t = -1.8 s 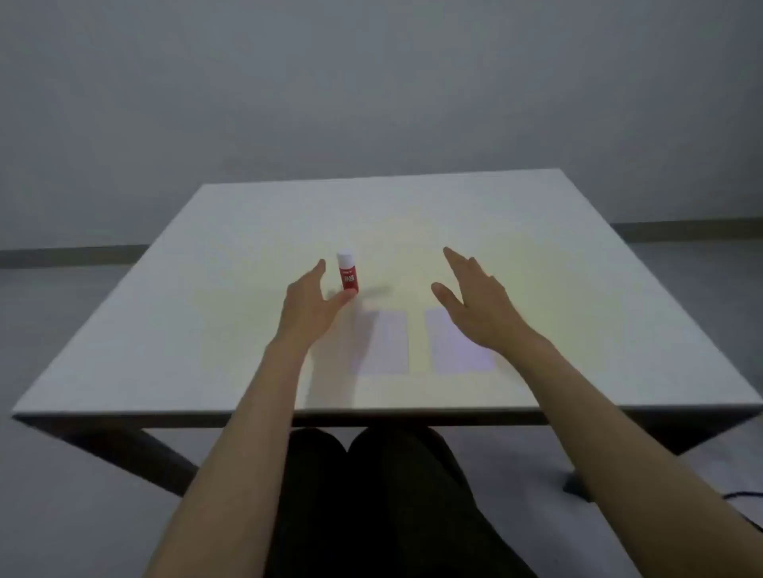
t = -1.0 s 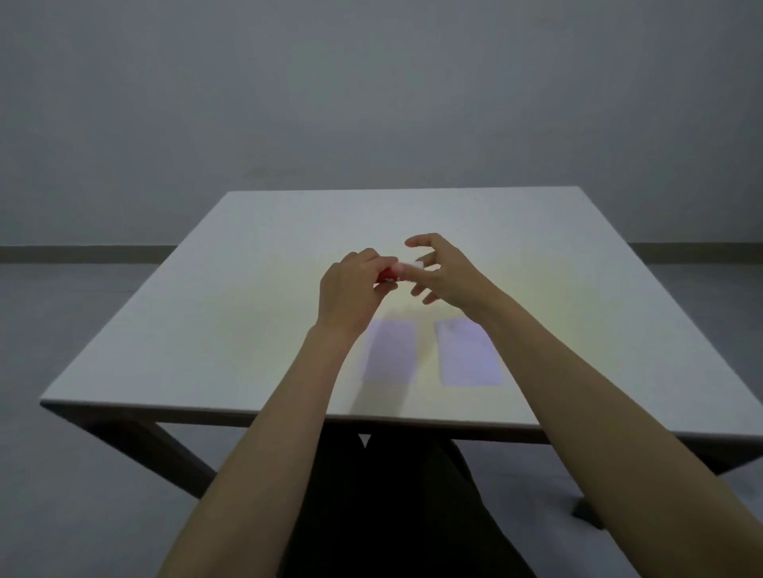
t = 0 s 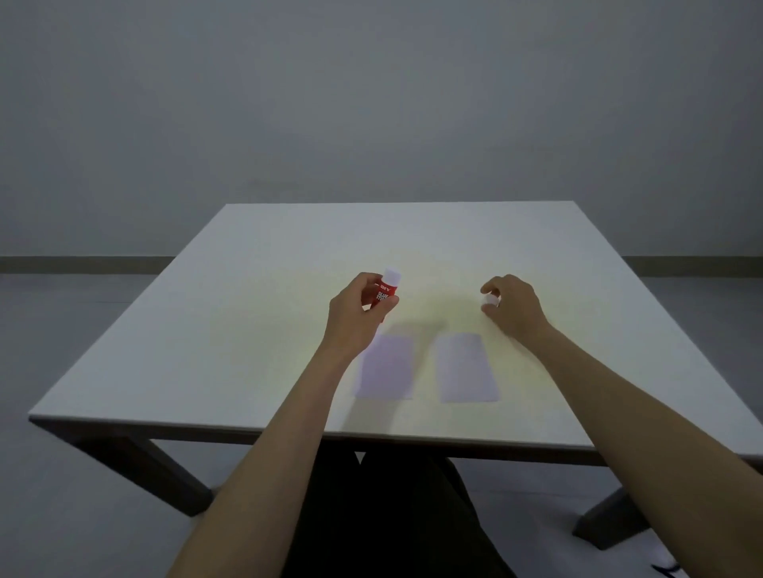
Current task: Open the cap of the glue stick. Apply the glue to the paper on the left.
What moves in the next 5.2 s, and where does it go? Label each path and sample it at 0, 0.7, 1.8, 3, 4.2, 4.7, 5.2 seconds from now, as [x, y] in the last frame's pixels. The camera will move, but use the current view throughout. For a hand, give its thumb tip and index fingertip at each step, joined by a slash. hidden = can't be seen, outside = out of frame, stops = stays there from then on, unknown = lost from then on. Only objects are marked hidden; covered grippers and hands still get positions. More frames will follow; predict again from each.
red glue stick: [384, 293] [388, 273] [410, 283] [403, 332] [424, 335] [435, 343] [409, 332]
left hand: [393, 295]/[387, 286] [392, 267]/[386, 267] [414, 279]/[410, 276] [374, 384]/[377, 327] [372, 389]/[375, 328] [373, 388]/[376, 326] [373, 396]/[376, 326]
right hand: [492, 302]/[487, 294] [414, 279]/[406, 283] [435, 282]/[421, 303] [409, 328]/[398, 319] [431, 330]/[417, 323] [437, 340]/[425, 334] [413, 321]/[403, 316]

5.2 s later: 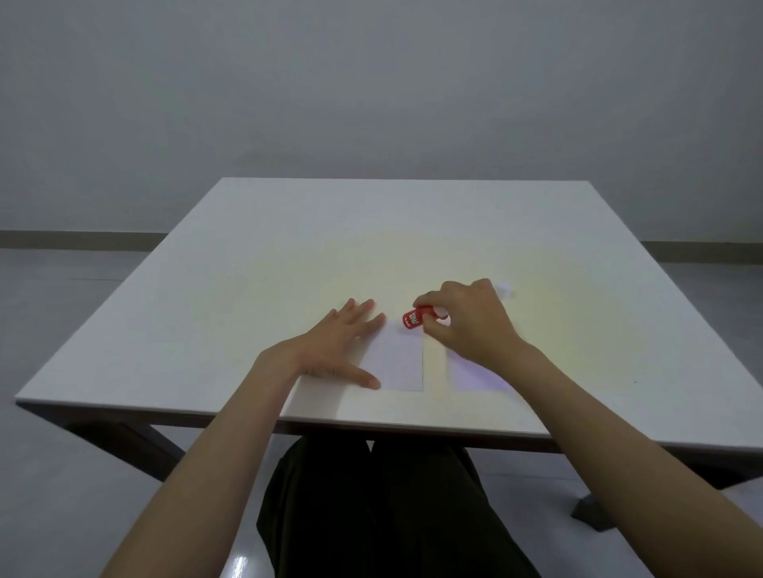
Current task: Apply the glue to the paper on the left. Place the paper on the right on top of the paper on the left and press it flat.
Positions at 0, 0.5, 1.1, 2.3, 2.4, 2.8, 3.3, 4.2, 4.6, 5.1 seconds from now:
red glue stick: [420, 317] [411, 319] [429, 335] [341, 255] [339, 261] [337, 276] stops
small pale lavender paper: [395, 355] [395, 355] [395, 355] [395, 355] [395, 355] [395, 355] [394, 341] [437, 284] [460, 298] [479, 301]
left hand: [380, 383]/[383, 310] [380, 383]/[383, 310] [382, 381]/[383, 313] [342, 251]/[348, 270] [340, 256]/[345, 277] [333, 276]/[343, 291] [340, 274]/[345, 283] [389, 306]/[397, 315] [433, 293]/[437, 294] [453, 294]/[449, 300]
right hand: [425, 306]/[413, 300] [415, 311]/[404, 305] [431, 322]/[421, 323] [480, 350]/[483, 316] [484, 354]/[485, 321] [482, 365]/[479, 334] [370, 407]/[383, 400] [476, 282]/[469, 287] [501, 318]/[497, 318] [508, 299]/[506, 304]

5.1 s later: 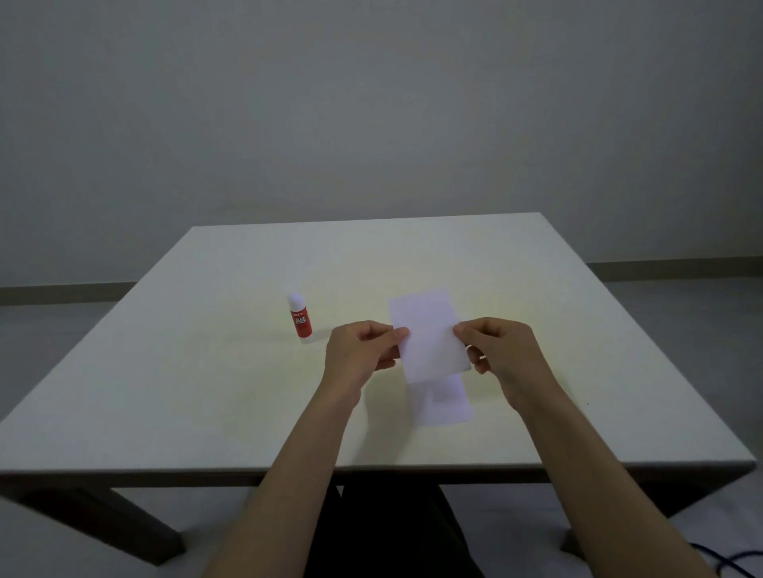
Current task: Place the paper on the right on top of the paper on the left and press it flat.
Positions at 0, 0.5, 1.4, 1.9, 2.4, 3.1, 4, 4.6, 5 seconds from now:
small pale lavender paper: [429, 335] [434, 375] [436, 383] [437, 385] [435, 386] [394, 386] stops
left hand: [405, 330]/[402, 337] [414, 369]/[406, 376] [414, 377]/[408, 382] [416, 380]/[407, 386] [417, 400]/[413, 356] [379, 405]/[381, 352] stops
right hand: [457, 331]/[454, 337] [459, 374]/[466, 383] [461, 382]/[467, 390] [467, 386]/[474, 393] [462, 382]/[470, 390] [397, 407]/[381, 372] [399, 429]/[396, 375] [389, 425]/[381, 379] [376, 431]/[365, 381]

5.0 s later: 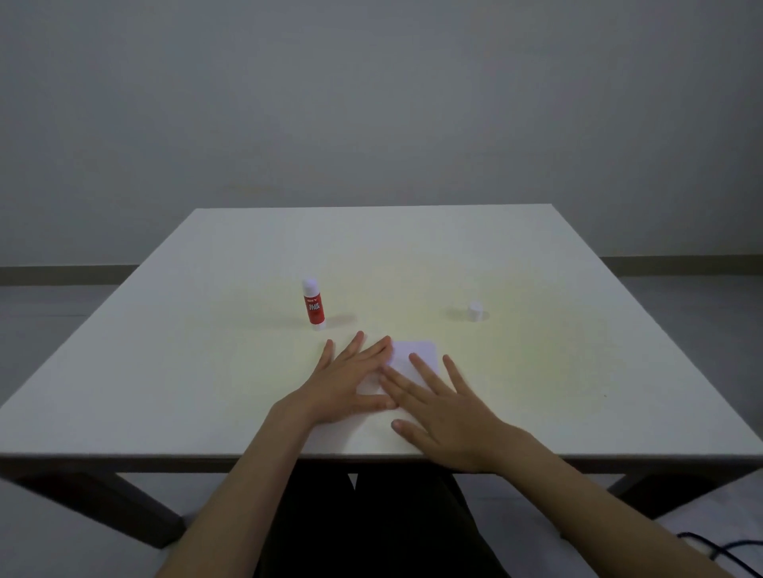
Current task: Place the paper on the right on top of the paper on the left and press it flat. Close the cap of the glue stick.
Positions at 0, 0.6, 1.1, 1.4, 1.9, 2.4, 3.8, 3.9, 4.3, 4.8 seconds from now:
red glue stick: [314, 305] [314, 305] [314, 305] [312, 304] [336, 297] [396, 285] [355, 296] [358, 297] [367, 303] [374, 306]
white glue stick cap: [476, 312] [476, 312] [476, 312] [476, 312] [476, 312] [476, 312] [467, 316] [466, 316] [406, 289] [399, 298]
left hand: [397, 397]/[392, 338] [395, 397]/[390, 338] [346, 334]/[342, 311] [332, 311]/[316, 301] [342, 291]/[345, 313] [401, 285]/[406, 270] [371, 301]/[367, 281] [374, 302]/[372, 284] [384, 311]/[381, 288] [394, 313]/[389, 291]
right hand: [393, 420]/[381, 369] [428, 391]/[419, 348] [442, 368]/[431, 324] [471, 364]/[468, 364] [458, 361]/[453, 359] [396, 316]/[388, 316] [477, 320]/[468, 298] [465, 315]/[459, 303] [408, 298]/[403, 278] [400, 282]/[398, 293]

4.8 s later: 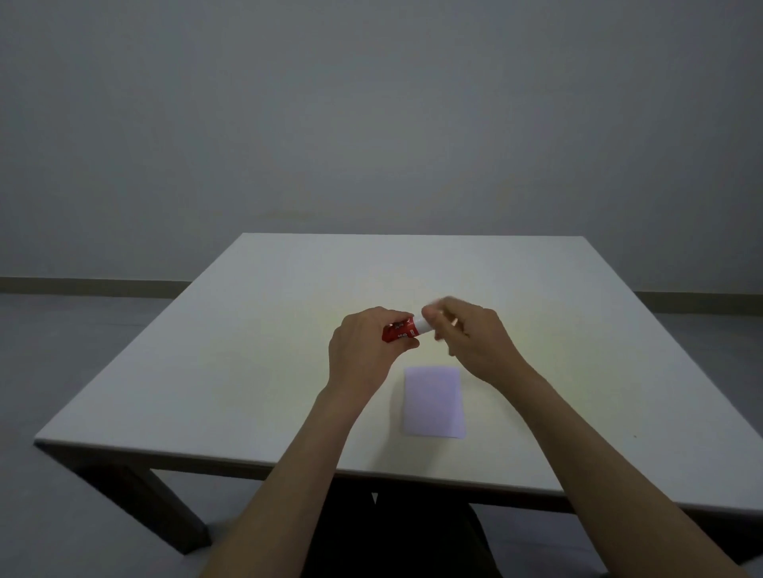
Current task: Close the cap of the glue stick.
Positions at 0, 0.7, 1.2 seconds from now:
red glue stick: [399, 330] [386, 326] [357, 323]
white glue stick cap: [423, 323] [395, 308] [356, 308]
left hand: [418, 337]/[414, 317] [407, 331]/[383, 322] [377, 322]/[350, 325]
right hand: [425, 308]/[423, 318] [419, 295]/[428, 327] [430, 338]/[431, 329]

